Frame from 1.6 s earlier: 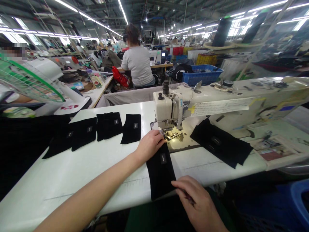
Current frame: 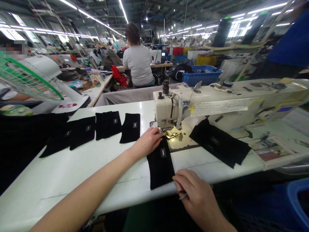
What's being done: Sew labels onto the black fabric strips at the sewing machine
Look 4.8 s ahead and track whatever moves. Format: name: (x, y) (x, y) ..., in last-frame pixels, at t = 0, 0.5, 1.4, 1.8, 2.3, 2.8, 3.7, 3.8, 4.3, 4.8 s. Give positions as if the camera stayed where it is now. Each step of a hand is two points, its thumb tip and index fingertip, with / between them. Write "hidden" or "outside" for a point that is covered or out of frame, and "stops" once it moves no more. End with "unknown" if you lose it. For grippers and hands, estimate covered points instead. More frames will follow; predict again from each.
black fabric strip with label: (160, 163) (160, 156) (158, 143) (157, 137) (155, 131) (152, 125) (150, 120) (150, 120) (148, 119) (138, 122)
black fabric strip with label: (220, 143) (220, 143) (220, 143) (220, 143) (220, 143) (214, 136) (218, 131) (218, 132) (213, 141) (217, 147)
small metal thread snips: (183, 196) (186, 198) (178, 171) (174, 162) (176, 157) (195, 154) (237, 148) (243, 149) (219, 154) hidden
right hand: (184, 186)/(172, 183) (189, 189)/(173, 179) (182, 169)/(170, 164) (178, 160)/(168, 155) (181, 154)/(171, 147) (209, 145)/(209, 141) (232, 139)/(229, 133) (236, 140)/(231, 133) (213, 151)/(210, 145) (238, 150)/(234, 143)

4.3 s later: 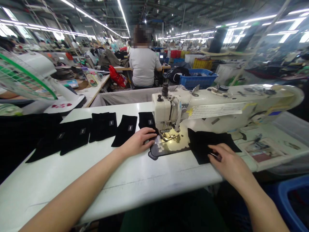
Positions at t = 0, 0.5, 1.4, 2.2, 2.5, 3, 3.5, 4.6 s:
black fabric strip with label: (147, 121) (136, 124) stops
black fabric strip with label: (210, 143) (214, 149) (207, 146) (219, 166) (179, 185) (161, 178) (160, 173) (159, 166)
small metal thread snips: (215, 155) hidden hidden (247, 170) (202, 186) (186, 196) hidden (182, 201)
left hand: (154, 141)/(159, 137) (148, 139)/(146, 141) (198, 139)/(198, 140) (200, 138)/(201, 135) (180, 157)/(176, 160) (158, 141)/(161, 144) (161, 144)/(162, 145) (160, 141)/(163, 140)
right hand: (210, 152)/(207, 147) (234, 152)/(230, 145) (240, 146)/(235, 143) (225, 162)/(233, 164) (185, 182)/(189, 181) (173, 188)/(172, 187) (184, 194)/(169, 186) (183, 189)/(171, 187)

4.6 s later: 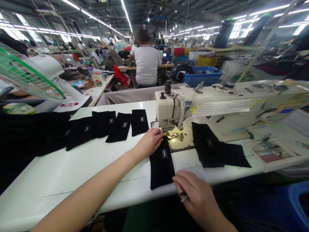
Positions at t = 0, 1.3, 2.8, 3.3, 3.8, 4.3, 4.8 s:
black fabric strip with label: (162, 164) (160, 148) (153, 126) (152, 121) (152, 120) (152, 124) (144, 117)
small metal thread snips: (184, 198) (180, 186) (172, 153) (174, 163) (217, 155) (216, 144) (216, 142)
left hand: (162, 139)/(165, 138) (168, 180)/(174, 173) (163, 149)/(166, 145) (162, 141)/(166, 138) (162, 140)/(165, 137) (150, 123)/(144, 123) (140, 109)/(139, 112)
right hand: (185, 186)/(173, 184) (183, 180)/(172, 175) (173, 150)/(166, 146) (179, 158)/(168, 151) (210, 148)/(210, 145) (207, 143)/(215, 142) (208, 139)/(215, 142)

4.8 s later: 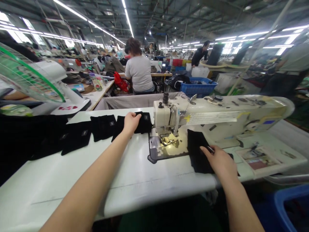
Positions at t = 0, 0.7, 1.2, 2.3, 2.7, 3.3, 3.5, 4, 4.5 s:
black fabric strip with label: (143, 123) (131, 120) (138, 124) stops
black fabric strip with label: (199, 150) (198, 151) (199, 151) (158, 176) (159, 173) (158, 169) stops
small metal thread snips: (211, 150) (209, 143) (213, 158) (181, 201) (186, 218) (180, 208) (179, 208) (177, 206) (180, 206)
left hand: (140, 116)/(138, 119) (138, 125)/(136, 119) (179, 162)/(180, 142) (161, 146)/(161, 145) (160, 148)/(162, 147) (160, 146)/(162, 144) stops
right hand: (203, 147)/(209, 149) (200, 145)/(205, 146) (202, 155)/(200, 155) (169, 195)/(167, 191) (180, 195)/(170, 187) (175, 191)/(169, 186) (175, 191)/(169, 186) (176, 191)/(168, 184) (176, 188)/(169, 185)

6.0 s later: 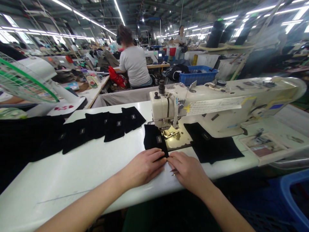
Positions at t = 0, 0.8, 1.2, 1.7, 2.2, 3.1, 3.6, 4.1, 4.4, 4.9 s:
black fabric strip with label: (155, 140) (152, 130) (150, 125) (148, 121) (148, 120) (137, 128) (139, 135) (129, 113) (131, 116) (131, 116)
black fabric strip with label: (203, 140) (203, 140) (203, 140) (203, 140) (199, 137) (199, 143) (200, 147) (171, 170) (165, 173) (157, 175)
small metal thread snips: (174, 172) (170, 157) (174, 163) (178, 163) (208, 150) (210, 134) (227, 157) (202, 178) (192, 175) (185, 195)
left hand: (164, 168)/(168, 162) (161, 153)/(164, 150) (160, 147)/(164, 143) (159, 140)/(163, 138) (159, 139)/(163, 137) (141, 143)/(144, 140) (133, 131)/(128, 129) (128, 111)/(123, 110) (166, 151)/(165, 149) (156, 140)/(154, 144)
right hand: (173, 164)/(168, 163) (171, 152)/(166, 151) (177, 157)/(171, 157) (182, 158)/(174, 157) (202, 145)/(202, 143) (202, 133)/(207, 138) (210, 146)/(212, 146) (185, 167)/(189, 171) (175, 165)/(178, 169) (171, 188)/(170, 180)

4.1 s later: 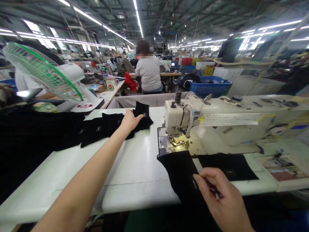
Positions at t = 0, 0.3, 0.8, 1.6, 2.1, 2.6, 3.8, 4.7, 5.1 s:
black fabric strip with label: (182, 177) (177, 179) (165, 181) (166, 170) (167, 170) (167, 166) (165, 148) (163, 136) (161, 132)
small metal thread snips: (214, 191) (202, 186) (192, 207) (190, 209) (190, 210) (187, 204) (184, 188) (180, 173) (191, 178)
left hand: (142, 115)/(137, 113) (177, 158)/(176, 156) (165, 146)/(164, 149) (169, 146)/(171, 144) (169, 146)/(170, 143) (168, 143)/(169, 141) (174, 180)/(177, 176) (170, 161)/(174, 157) (170, 154)/(173, 150)
right hand: (196, 177)/(199, 182) (185, 173)/(188, 178) (179, 197)/(176, 189) (185, 192)/(178, 188) (192, 197)/(178, 190) (191, 194)/(177, 187) (187, 182)/(176, 175) (184, 167)/(175, 164) (196, 173)/(184, 168)

